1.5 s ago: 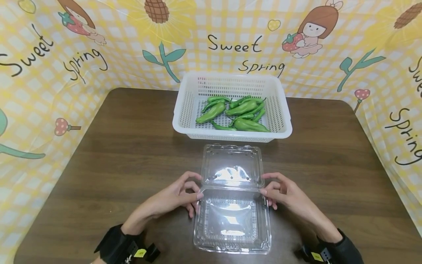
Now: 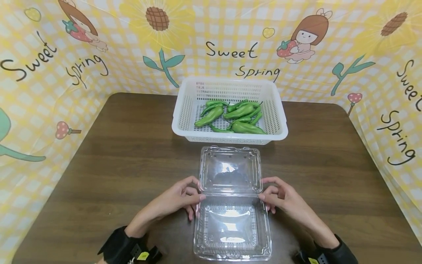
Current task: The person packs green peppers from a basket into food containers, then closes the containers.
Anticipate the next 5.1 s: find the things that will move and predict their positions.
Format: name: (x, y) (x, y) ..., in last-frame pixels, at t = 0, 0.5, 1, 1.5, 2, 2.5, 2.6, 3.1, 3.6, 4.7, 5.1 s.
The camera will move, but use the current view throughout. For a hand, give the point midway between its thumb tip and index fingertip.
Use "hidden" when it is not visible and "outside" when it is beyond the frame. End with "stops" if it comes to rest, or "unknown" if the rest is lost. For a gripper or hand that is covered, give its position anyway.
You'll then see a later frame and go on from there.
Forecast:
clear plastic clamshell container: (232, 204) (232, 202) (230, 199) (228, 196) (229, 198) (226, 194) (225, 194) (219, 189) (212, 185) (197, 180) (190, 179)
left hand: (198, 194) (198, 192) (198, 186) (196, 185) (196, 187) (194, 185) (193, 184) (187, 182) (184, 180) (173, 173) (169, 172)
right hand: (253, 188) (253, 189) (251, 187) (249, 183) (249, 184) (246, 181) (244, 180) (237, 173) (230, 169) (217, 161) (210, 159)

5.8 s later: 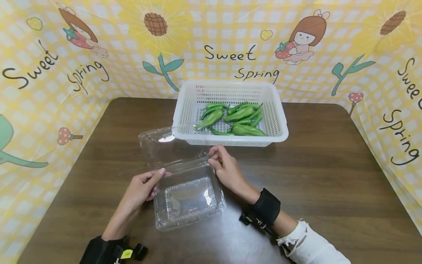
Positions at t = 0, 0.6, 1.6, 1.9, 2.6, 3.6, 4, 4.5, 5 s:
right hand: (203, 158) (205, 155) (238, 98) (245, 101) (247, 113) (244, 119) stops

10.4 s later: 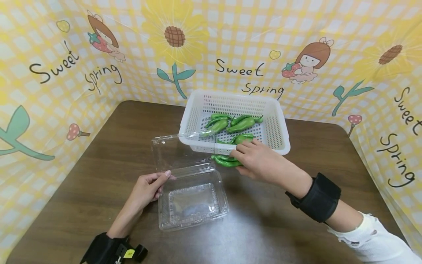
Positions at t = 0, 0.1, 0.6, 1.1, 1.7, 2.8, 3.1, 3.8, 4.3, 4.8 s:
pair of slender green peppers: (228, 161) (225, 164) (212, 175) (197, 192) (192, 204) (193, 211) stops
right hand: (228, 163) (226, 165) (213, 176) (200, 191) (195, 203) (194, 211) stops

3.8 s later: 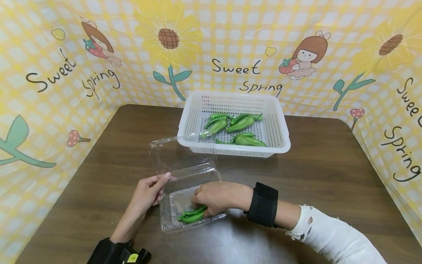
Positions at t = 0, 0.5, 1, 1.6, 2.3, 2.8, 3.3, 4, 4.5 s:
right hand: (196, 214) (195, 214) (194, 212) (189, 191) (207, 159) (224, 136) (227, 121) (231, 113) (238, 118)

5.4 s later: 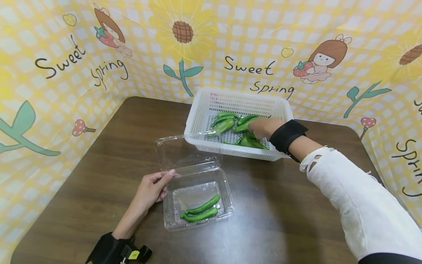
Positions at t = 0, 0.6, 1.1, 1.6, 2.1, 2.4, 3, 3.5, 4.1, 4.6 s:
bunch of plump and slender green peppers: (251, 141) (248, 139) (246, 138) (245, 135) (245, 133) (246, 133) (248, 132) (254, 132) (254, 146) (247, 156)
right hand: (247, 135) (244, 139) (243, 138) (243, 137) (244, 137) (247, 137) (250, 136) (251, 135) (251, 146) (244, 156)

